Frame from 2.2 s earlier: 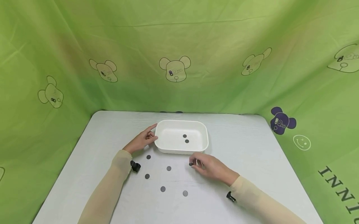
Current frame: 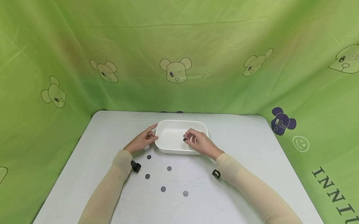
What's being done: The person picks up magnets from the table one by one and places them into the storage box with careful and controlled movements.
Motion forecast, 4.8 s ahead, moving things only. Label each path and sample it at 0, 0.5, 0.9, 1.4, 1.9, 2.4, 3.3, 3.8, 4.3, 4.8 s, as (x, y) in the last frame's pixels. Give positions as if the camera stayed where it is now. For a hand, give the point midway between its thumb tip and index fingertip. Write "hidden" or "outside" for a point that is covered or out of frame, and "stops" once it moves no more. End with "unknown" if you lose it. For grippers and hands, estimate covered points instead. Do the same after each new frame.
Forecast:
dark round magnet: (185, 139) (185, 139) (184, 139) (183, 140) (182, 141) (182, 142) (183, 144) stops

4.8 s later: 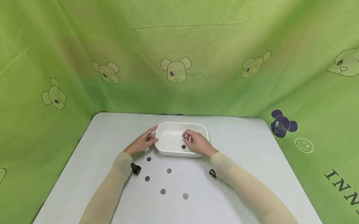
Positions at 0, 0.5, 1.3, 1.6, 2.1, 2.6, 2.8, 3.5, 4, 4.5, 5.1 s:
right hand: (193, 139) (193, 137) (195, 154) (194, 162) (195, 178) (195, 189) (194, 192) (195, 195) stops

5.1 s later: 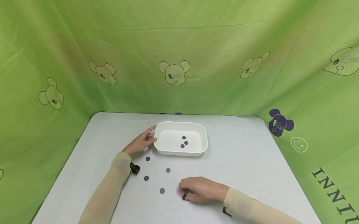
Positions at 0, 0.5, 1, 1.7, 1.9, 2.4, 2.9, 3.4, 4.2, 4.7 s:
dark round magnet: (184, 197) (183, 199) (183, 199) (182, 185) (182, 181) (183, 170) (186, 160) (187, 152) (185, 142) (183, 137)
right hand: (194, 197) (194, 198) (193, 200) (192, 186) (192, 181) (194, 170) (196, 161) (197, 153) (195, 142) (194, 138)

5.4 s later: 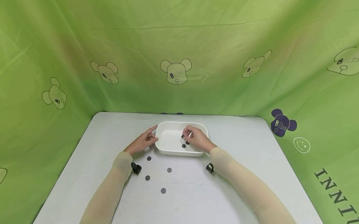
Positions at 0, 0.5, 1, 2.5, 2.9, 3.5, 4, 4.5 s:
right hand: (193, 137) (192, 137) (191, 138) (190, 137) (194, 131) (208, 126) (215, 130) (214, 135)

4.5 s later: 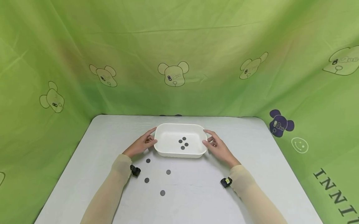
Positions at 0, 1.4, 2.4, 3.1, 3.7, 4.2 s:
left hand: (166, 134) (161, 137) (158, 154) (158, 160) stops

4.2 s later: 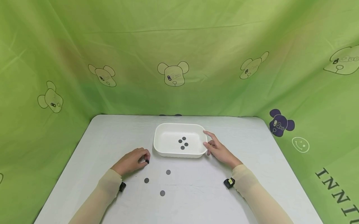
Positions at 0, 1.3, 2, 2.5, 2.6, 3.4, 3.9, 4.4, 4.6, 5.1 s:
dark round magnet: (147, 161) (149, 153) (159, 143) (166, 139) (167, 139) (175, 141) (176, 143) stops
left hand: (157, 162) (159, 153) (169, 144) (176, 140) (178, 140) (185, 141) (187, 144) stops

